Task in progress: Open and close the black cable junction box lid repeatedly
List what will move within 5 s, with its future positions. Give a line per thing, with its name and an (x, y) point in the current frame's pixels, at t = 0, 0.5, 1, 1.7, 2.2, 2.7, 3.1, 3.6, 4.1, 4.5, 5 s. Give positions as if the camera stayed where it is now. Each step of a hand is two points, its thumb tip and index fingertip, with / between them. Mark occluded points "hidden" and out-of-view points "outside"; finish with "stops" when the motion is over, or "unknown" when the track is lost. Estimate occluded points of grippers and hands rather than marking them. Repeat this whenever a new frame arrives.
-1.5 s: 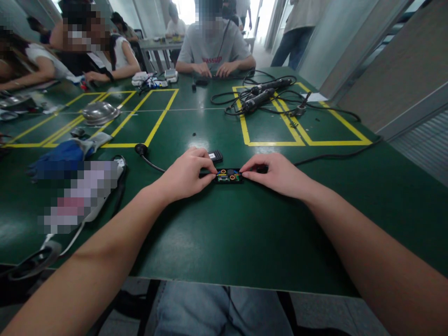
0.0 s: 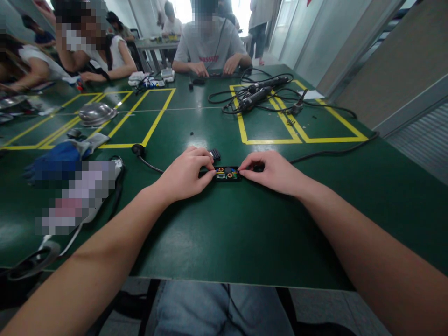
black junction box lid with white label: (209, 157) (209, 157) (209, 157) (210, 155) (227, 169) (226, 170) (226, 171) (226, 171) (218, 156) (206, 158) (206, 157)
left hand: (215, 172)/(213, 176) (215, 173)/(213, 176) (215, 172)/(212, 177) (208, 159)/(214, 153) (226, 176)/(234, 172) (223, 175)/(234, 171) (224, 176)/(234, 173) (222, 179)/(232, 169) (215, 163)/(213, 155) (210, 162)/(207, 165) (214, 173)/(212, 174)
right hand: (238, 173)/(237, 175) (238, 173)/(237, 175) (238, 173)/(238, 175) (240, 175)/(230, 160) (234, 181)/(228, 160) (230, 181)/(228, 158) (228, 181)/(226, 168) (227, 180)/(225, 170) (229, 180)/(231, 160) (235, 174)/(237, 174) (236, 172)/(238, 173)

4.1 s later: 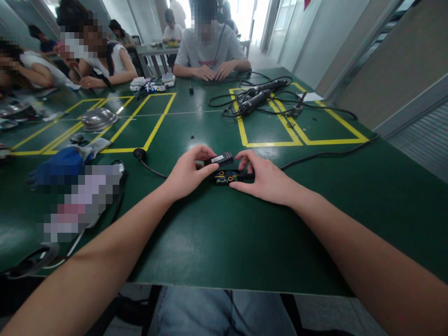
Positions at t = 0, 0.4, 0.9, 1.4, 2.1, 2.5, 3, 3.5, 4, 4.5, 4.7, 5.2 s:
black junction box lid with white label: (218, 160) (207, 161) (207, 160) (207, 160) (204, 160) (227, 174) (227, 174) (211, 158) stops
left hand: (216, 166)/(214, 158) (211, 165)/(208, 168) (215, 176)/(213, 177) (211, 176)/(210, 182) (205, 164)/(207, 155) (224, 181)/(231, 170) (224, 182)/(231, 170) (209, 166)/(210, 160) (212, 176)/(213, 178) (215, 176)/(216, 175) (211, 176)/(212, 179) (213, 176)/(213, 179)
right hand: (230, 183)/(232, 163) (236, 177)/(237, 177) (237, 175)/(239, 176) (242, 176)/(242, 179) (241, 176)/(241, 178) (237, 185)/(232, 166) (232, 183)/(231, 173) (235, 178)/(238, 167) (238, 177)/(239, 176) (237, 178)/(240, 176) (242, 176)/(242, 176) (242, 176)/(244, 179)

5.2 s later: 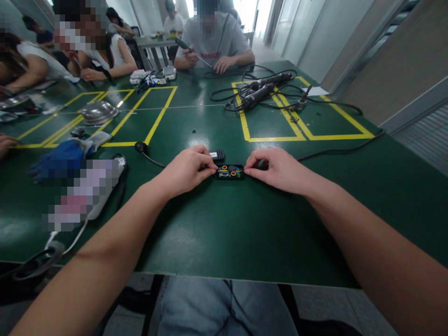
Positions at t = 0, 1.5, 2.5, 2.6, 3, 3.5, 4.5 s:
left hand: (214, 170)/(215, 174) (221, 172)/(224, 173) (223, 175)/(220, 176) (223, 175)/(220, 176) (222, 174)/(221, 177) stops
right hand: (243, 171)/(245, 174) (236, 174)/(232, 176) (227, 180)/(232, 178) (227, 180)/(232, 178) (226, 180)/(232, 181) (223, 181)/(235, 177) (221, 184)/(233, 176)

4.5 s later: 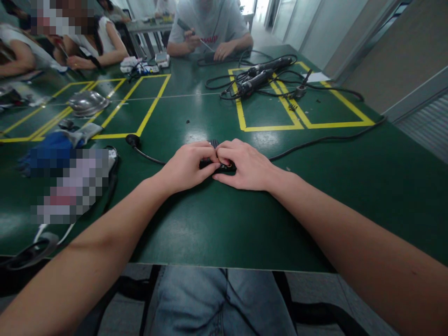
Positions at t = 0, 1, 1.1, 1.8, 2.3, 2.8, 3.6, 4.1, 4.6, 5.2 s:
left hand: (219, 165)/(218, 170) (218, 166)/(218, 169) (219, 166)/(218, 169) (225, 161)/(231, 167) (227, 167)/(229, 178) (227, 167)/(231, 170) (230, 166)/(230, 171) (208, 145)/(205, 149) (208, 150)/(213, 145) (225, 165)/(229, 155)
right hand: (216, 176)/(228, 167) (229, 163)/(227, 160) (229, 163)/(226, 160) (223, 171)/(221, 162) (225, 171)/(220, 157) (226, 171)/(221, 157) (226, 171)/(220, 157) (224, 171)/(219, 160) (227, 165)/(219, 161) (228, 173)/(220, 162)

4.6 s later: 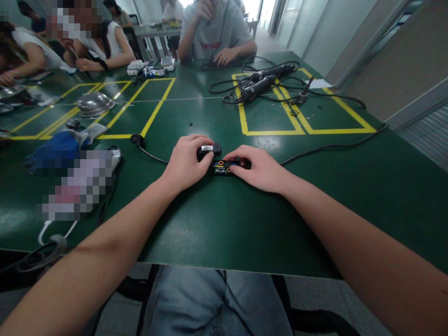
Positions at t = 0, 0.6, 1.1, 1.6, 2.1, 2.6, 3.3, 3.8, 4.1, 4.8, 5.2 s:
left hand: (210, 153)/(215, 148) (226, 168)/(230, 158) (225, 169)/(231, 158) (225, 169)/(231, 159) (223, 167)/(232, 159) (227, 168)/(231, 159) (224, 169)/(232, 159) (224, 169)/(233, 159) (224, 169)/(233, 159) (214, 154)/(224, 149) (210, 154)/(215, 146)
right hand: (228, 168)/(220, 164) (229, 176)/(221, 165) (229, 175)/(220, 165) (229, 175)/(221, 165) (227, 176)/(221, 165) (227, 175)/(220, 164) (228, 175)/(221, 165) (228, 175)/(221, 165) (228, 175)/(221, 165) (227, 176)/(221, 165) (228, 177)/(228, 151)

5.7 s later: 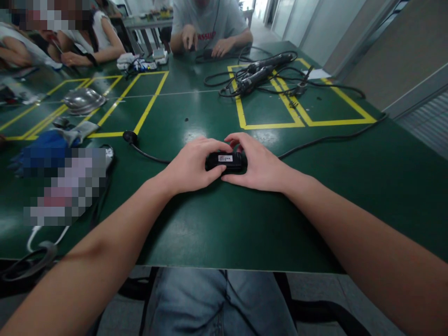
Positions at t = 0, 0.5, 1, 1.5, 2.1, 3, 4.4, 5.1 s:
black junction box lid with white label: (225, 160) (223, 159) (223, 160) (223, 160) (223, 160) (223, 159) (201, 146) (202, 145)
left hand: (221, 168)/(230, 156) (220, 167)/(227, 157) (219, 168)/(227, 145) (220, 168)/(227, 152) (220, 167)/(228, 156) (220, 168)/(226, 148) (207, 155)/(205, 154) (211, 163)/(208, 165)
right hand: (223, 178)/(221, 145) (222, 170)/(222, 161) (221, 171)/(221, 162) (222, 170)/(222, 161) (222, 170)/(222, 161) (222, 170)/(222, 161) (230, 166)/(238, 158) (235, 161)/(239, 162)

